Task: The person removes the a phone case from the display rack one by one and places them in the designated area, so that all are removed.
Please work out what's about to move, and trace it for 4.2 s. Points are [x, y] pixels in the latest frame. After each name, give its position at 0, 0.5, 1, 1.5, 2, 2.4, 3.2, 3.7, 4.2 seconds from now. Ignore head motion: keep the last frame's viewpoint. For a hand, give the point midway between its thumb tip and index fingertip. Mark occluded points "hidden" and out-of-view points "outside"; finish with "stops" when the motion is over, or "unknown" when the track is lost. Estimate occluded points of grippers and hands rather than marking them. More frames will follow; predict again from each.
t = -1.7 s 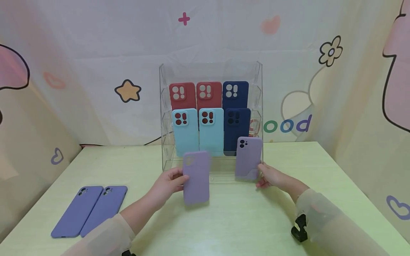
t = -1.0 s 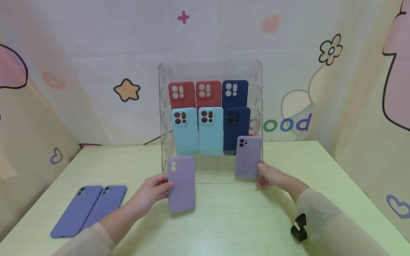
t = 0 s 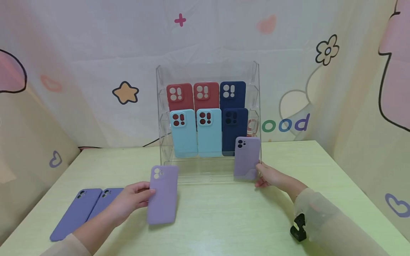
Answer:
light purple phone case: [163, 195] [154, 198] [151, 200] [144, 205] [141, 210] [134, 212] [128, 214] [131, 215] [128, 209]
left hand: [162, 184] [154, 186] [150, 188] [145, 193] [142, 197] [135, 198] [129, 198] [128, 198] [130, 194]

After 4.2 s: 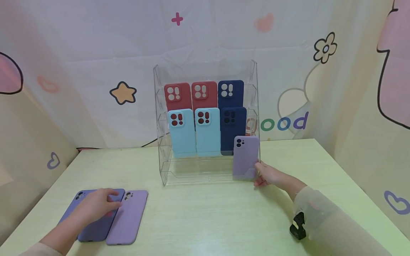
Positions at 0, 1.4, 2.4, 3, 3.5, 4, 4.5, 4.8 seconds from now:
light purple phone case: [246, 158] [246, 158] [246, 159] [239, 155] [220, 165] [201, 179] [183, 190] [177, 195]
left hand: [129, 195] [218, 161] [238, 154] [232, 154] [214, 160] [196, 174] [179, 182] [174, 185]

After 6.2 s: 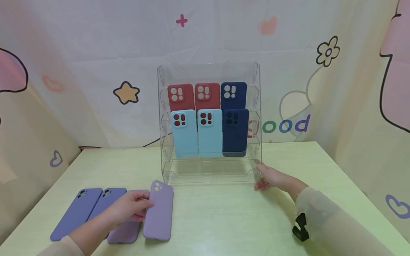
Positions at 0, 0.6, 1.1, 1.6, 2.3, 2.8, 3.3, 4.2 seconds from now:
light blue phone case: [184, 134] [184, 134] [184, 134] [184, 134] [184, 134] [184, 134] [185, 133] [180, 127]
left hand: [161, 198] [154, 197] [149, 195] [153, 181] [171, 155] [175, 133] [178, 129] [176, 125]

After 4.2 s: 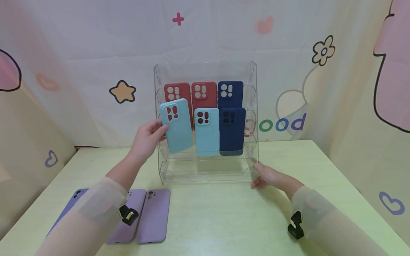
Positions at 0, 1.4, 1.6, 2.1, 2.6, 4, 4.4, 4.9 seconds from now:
light blue phone case: [177, 126] [178, 175] [178, 176] [179, 186] [180, 195] [181, 212] [180, 214] [182, 217]
left hand: [173, 124] [173, 165] [173, 168] [174, 175] [176, 183] [176, 191] [174, 191] [170, 191]

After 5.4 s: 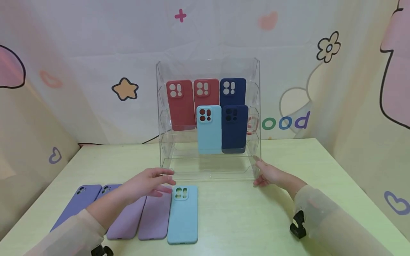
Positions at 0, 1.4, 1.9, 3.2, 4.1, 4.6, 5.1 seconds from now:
navy blue phone case: [234, 129] [234, 129] [234, 129] [234, 126] [239, 140] [240, 150] [237, 164]
left hand: [178, 173] [172, 155] [171, 157] stops
right hand: [254, 161] [262, 137] [250, 129] [244, 125] [249, 139] [249, 148] [246, 160]

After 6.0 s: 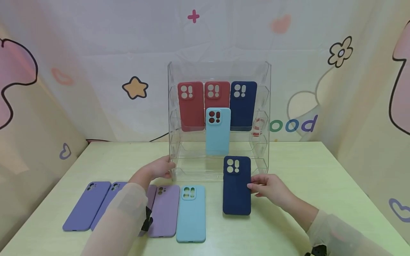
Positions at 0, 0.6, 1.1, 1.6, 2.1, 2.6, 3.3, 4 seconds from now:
navy blue phone case: [237, 186] [229, 201] [227, 206] [226, 210] [223, 211] [221, 212] stops
right hand: [246, 180] [239, 193] [237, 197] [234, 200] [232, 198] [231, 199] [234, 167] [234, 123]

